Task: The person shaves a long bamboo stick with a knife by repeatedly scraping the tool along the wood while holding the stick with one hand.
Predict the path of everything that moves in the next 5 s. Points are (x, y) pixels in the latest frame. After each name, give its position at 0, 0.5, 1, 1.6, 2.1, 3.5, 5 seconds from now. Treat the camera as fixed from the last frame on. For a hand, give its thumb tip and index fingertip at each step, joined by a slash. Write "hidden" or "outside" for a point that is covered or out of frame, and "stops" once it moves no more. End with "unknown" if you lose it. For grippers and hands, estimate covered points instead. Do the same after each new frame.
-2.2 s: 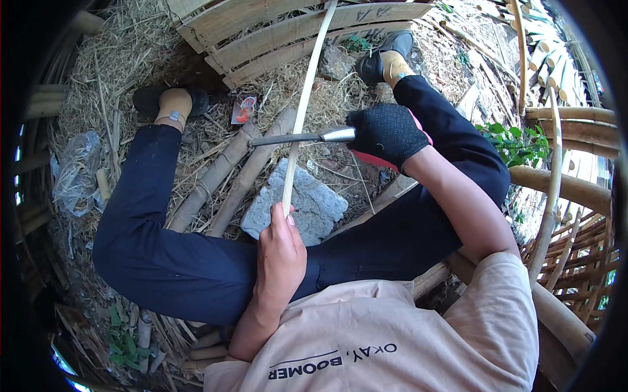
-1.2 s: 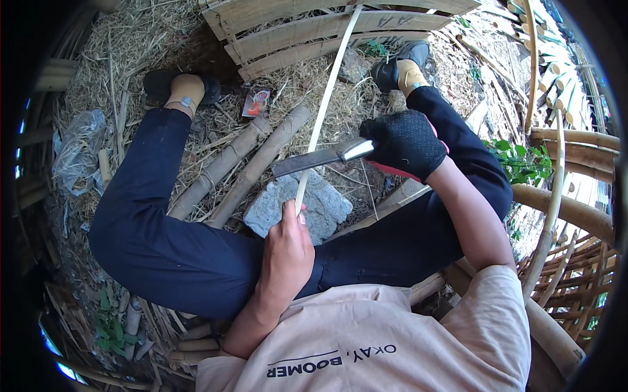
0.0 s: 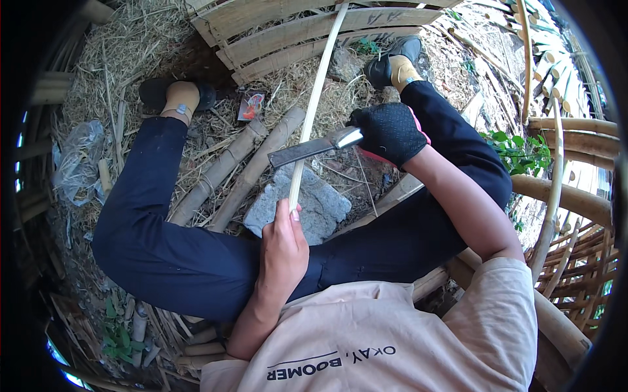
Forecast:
knife with metal handle: (326, 144) (364, 85) (318, 156) (341, 112) (335, 113) (330, 92) (331, 107)
right hand: (361, 137)/(359, 131) (391, 98)/(392, 91) (356, 142)/(356, 136) (373, 107)/(373, 103) (368, 120)/(369, 116) (360, 106)/(370, 99) (364, 118)/(368, 114)

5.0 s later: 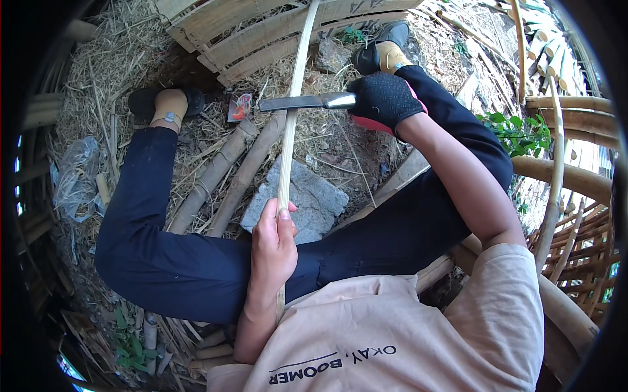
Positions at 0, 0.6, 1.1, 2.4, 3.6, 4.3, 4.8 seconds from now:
knife with metal handle: (318, 101) (328, 93) (313, 103) (321, 83) (345, 55) (311, 121) (315, 97)
left hand: (283, 212)/(291, 212) (284, 210)/(294, 213) (279, 203)/(292, 212) (279, 209)/(290, 220) (280, 208)/(293, 218) (268, 195)/(281, 211) (270, 192)/(285, 212)
right hand: (353, 109)/(357, 105) (354, 99)/(361, 93) (352, 107)/(353, 102) (359, 97)/(355, 93) (374, 76)/(377, 72) (338, 136)/(342, 123) (349, 104)/(350, 100)

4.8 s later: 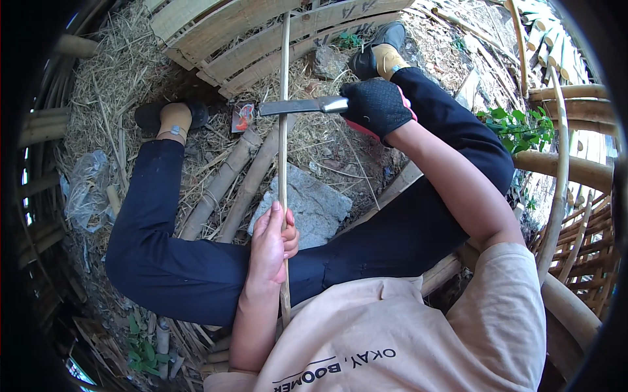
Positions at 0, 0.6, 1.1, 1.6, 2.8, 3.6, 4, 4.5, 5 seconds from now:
knife with metal handle: (314, 105) (302, 141) (339, 64) (308, 118) (330, 90) (307, 134) (325, 98) (305, 151) (321, 90)
right hand: (348, 110)/(349, 106) (333, 142)/(336, 134) (358, 87)/(363, 82) (334, 118)/(339, 109) (358, 101)/(360, 95) (340, 124)/(339, 118) (337, 115)/(344, 105) (337, 143)/(335, 137) (341, 106)/(347, 96)

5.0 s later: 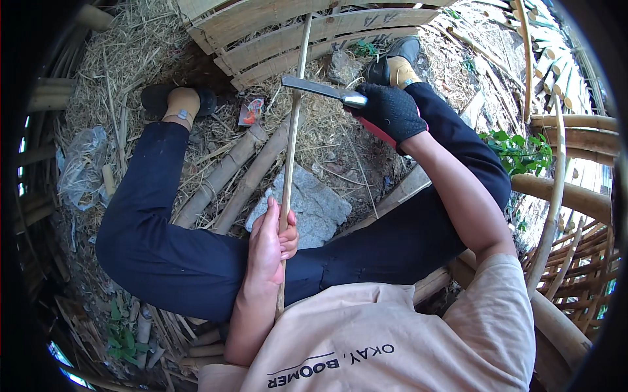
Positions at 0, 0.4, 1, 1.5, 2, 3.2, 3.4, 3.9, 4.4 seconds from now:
long thin bamboo stick: (290, 149) (292, 149) (289, 148) (291, 156) (292, 150) (296, 154) (299, 156) (304, 151) (302, 152)
knife with metal handle: (335, 93) (298, 169) (351, 73) (310, 141) (351, 82) (318, 138) (318, 142) (365, 77) (316, 135)
left hand: (268, 196)/(290, 221) (274, 199)/(291, 223) (278, 205)/(290, 226) (278, 202)/(293, 223) (278, 203)/(293, 224) (284, 202)/(296, 223) stops
right hand: (353, 112)/(359, 103) (332, 168)/(335, 157) (369, 93)/(374, 88) (343, 144)/(342, 137) (373, 97)/(375, 93) (340, 141)/(343, 132) (339, 146)/(341, 136) (375, 98)/(383, 94) (343, 140)/(348, 131)

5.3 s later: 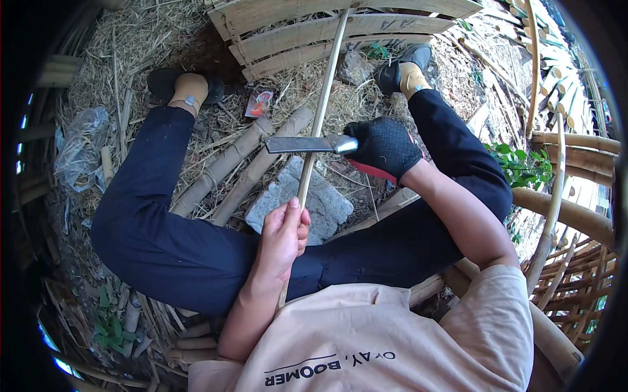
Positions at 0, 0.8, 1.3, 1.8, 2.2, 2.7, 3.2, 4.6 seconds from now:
long thin bamboo stick: (311, 155) (310, 154) (308, 152) (304, 160) (303, 145) (308, 154) (318, 146) (316, 143)
knife with metal handle: (324, 144) (340, 140) (340, 136) (332, 147) (337, 127) (333, 142) (380, 76) (346, 104)
right hand: (350, 152)/(353, 144) (363, 145)/(367, 136) (366, 133)/(370, 126) (357, 150)/(360, 139) (365, 133)/(368, 127) (355, 149)/(358, 138) (387, 99)/(393, 94) (360, 118)/(368, 113)

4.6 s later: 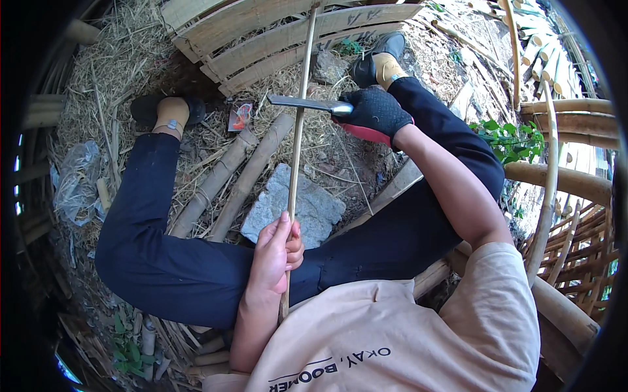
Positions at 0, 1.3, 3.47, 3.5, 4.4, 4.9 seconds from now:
knife with metal handle: (322, 105) (353, 64) (349, 72) (341, 77) (342, 71) (337, 73)
right hand: (338, 117)/(346, 111) (367, 85)/(371, 81) (366, 87)/(371, 82) (361, 91)/(365, 86) stops

